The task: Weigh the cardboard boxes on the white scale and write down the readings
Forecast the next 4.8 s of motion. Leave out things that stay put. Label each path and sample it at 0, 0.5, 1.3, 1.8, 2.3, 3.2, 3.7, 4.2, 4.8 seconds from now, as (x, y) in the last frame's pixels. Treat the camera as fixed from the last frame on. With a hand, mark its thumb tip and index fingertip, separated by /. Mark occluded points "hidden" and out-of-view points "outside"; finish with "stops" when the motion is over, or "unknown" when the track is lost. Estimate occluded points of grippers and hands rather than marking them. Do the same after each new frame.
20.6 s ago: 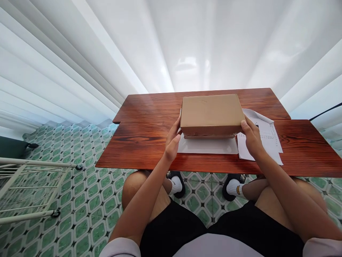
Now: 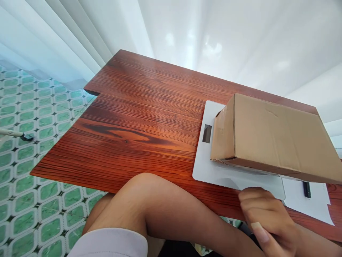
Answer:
brown cardboard box: (275, 138) (275, 138) (275, 138) (275, 138) (274, 142) (269, 141) (271, 140) (271, 138) (262, 127)
right hand: (254, 226)/(266, 240) outside outside outside (339, 156)/(314, 132) (317, 156)/(306, 133) (319, 157)/(311, 133) (327, 163)/(316, 132) (318, 161)/(315, 121)

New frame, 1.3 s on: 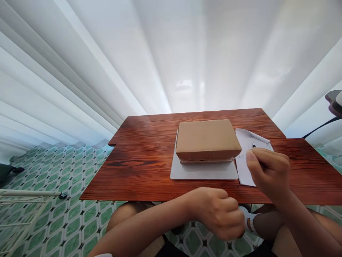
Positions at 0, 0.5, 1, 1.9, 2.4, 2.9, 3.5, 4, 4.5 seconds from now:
brown cardboard box: (207, 141) (207, 141) (208, 141) (208, 141) (207, 140) (202, 139) (185, 135) (153, 133) (132, 140)
left hand: (240, 220)/(229, 220) (179, 156)/(184, 145) (177, 144)/(170, 133) (183, 143)/(180, 135) (181, 145)/(178, 135) (173, 147)/(170, 135) (153, 147)/(155, 133) (119, 148)/(121, 133) (99, 151)/(101, 139)
right hand: (247, 151)/(265, 174) (246, 139)/(246, 144) (233, 137)/(233, 127) (231, 140)/(230, 129) (231, 141)/(230, 129) (225, 143)/(227, 128) (209, 142)/(211, 125) (175, 138)/(179, 120) (150, 141)/(155, 125)

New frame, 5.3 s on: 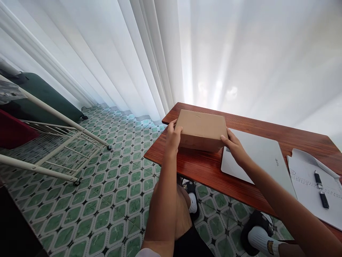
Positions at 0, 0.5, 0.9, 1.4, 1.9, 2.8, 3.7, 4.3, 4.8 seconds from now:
left hand: (181, 126)/(179, 120) (184, 125)/(180, 122) (185, 126)/(181, 122) (183, 129)/(180, 124) (183, 130)/(179, 125) (178, 126)/(172, 115) (208, 132)/(212, 124) (240, 157)/(251, 155) (272, 185)/(285, 192)
right hand: (221, 134)/(219, 123) (221, 136)/(219, 126) (220, 136)/(218, 127) (219, 137)/(217, 128) (218, 137)/(218, 126) (224, 135)/(227, 127) (276, 156)/(266, 143) (341, 177)/(330, 176) (320, 177)/(310, 174)

